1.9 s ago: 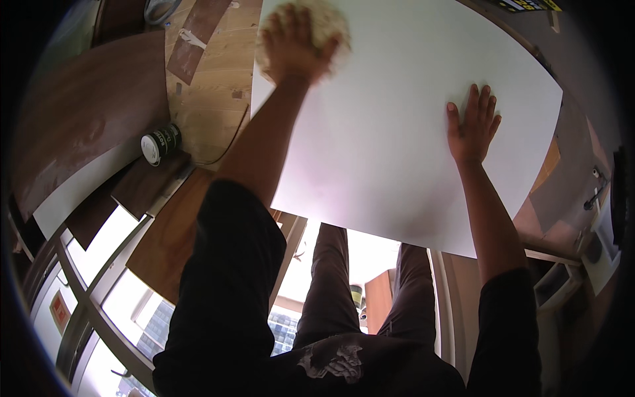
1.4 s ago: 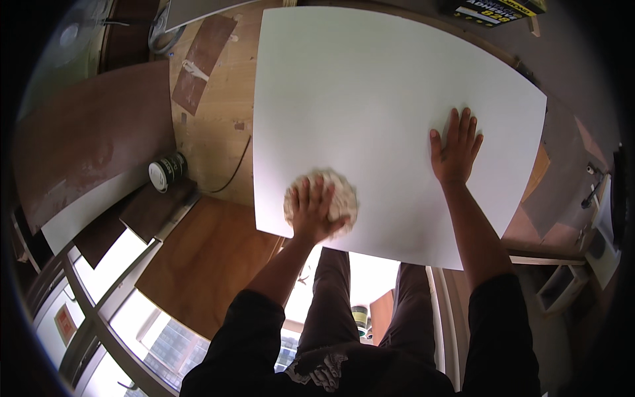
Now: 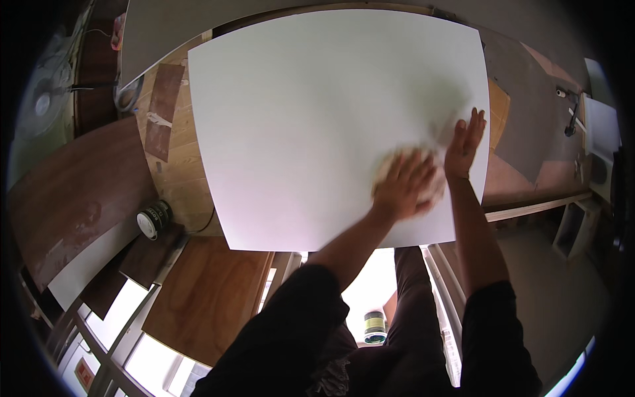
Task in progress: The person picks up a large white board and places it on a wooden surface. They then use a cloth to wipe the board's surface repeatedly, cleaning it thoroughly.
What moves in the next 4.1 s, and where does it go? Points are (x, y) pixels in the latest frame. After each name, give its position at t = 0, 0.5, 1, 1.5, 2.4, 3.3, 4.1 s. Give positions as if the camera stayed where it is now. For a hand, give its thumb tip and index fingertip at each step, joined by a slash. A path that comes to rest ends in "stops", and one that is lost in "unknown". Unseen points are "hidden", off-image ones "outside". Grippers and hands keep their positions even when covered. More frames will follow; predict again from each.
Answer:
round cream wiping cloth: (409, 181) (280, 144) (381, 42) (281, 58) (422, 180) (272, 101) (308, 131)
left hand: (431, 202)/(434, 169) (304, 155)/(289, 118) (413, 48)/(393, 15) (308, 55)/(283, 28) (417, 189)/(407, 156) (268, 144)/(252, 131) (261, 144)/(241, 132)
right hand: (459, 121)/(474, 108) (434, 130)/(456, 113) (428, 135)/(450, 116) (432, 133)/(454, 115) (426, 176)/(430, 152) (263, 110)/(252, 84) (299, 141)/(291, 111)

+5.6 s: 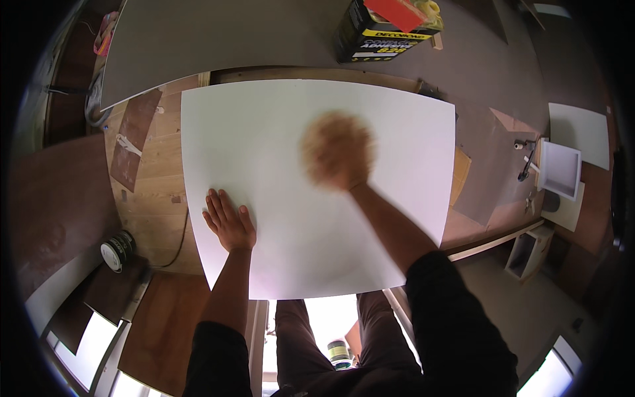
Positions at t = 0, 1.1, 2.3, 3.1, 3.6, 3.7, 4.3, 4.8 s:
round cream wiping cloth: (337, 150) (430, 163) (378, 258) (340, 267) (412, 255) (370, 259) (385, 268) (381, 265)
left hand: (242, 206)/(218, 191) (239, 203)/(210, 188) (231, 194)/(205, 179) (232, 193)/(206, 178) (238, 194)/(210, 179) (238, 194)/(210, 179) unknown
right hand: (319, 155)/(324, 126) (418, 153)/(435, 138) (361, 253)/(381, 236) (324, 272)/(334, 251) (395, 249)/(414, 233) (354, 257)/(367, 239) (366, 281)/(371, 256) (367, 278)/(372, 253)

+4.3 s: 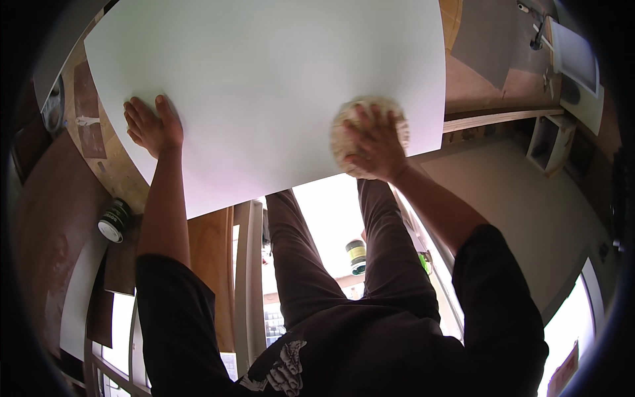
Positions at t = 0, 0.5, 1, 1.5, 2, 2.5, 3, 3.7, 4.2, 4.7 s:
round cream wiping cloth: (369, 136) (364, 133) (261, 142) (250, 84) (196, 186) (210, 44) (411, 119) outside (133, 20) outside
right hand: (348, 159)/(346, 122) (350, 153)/(346, 118) (247, 164)/(232, 137) (234, 93)/(222, 62) (198, 205)/(177, 197) (186, 59)/(180, 27) (393, 109)/(413, 85) outside (116, 44)/(109, 25) outside

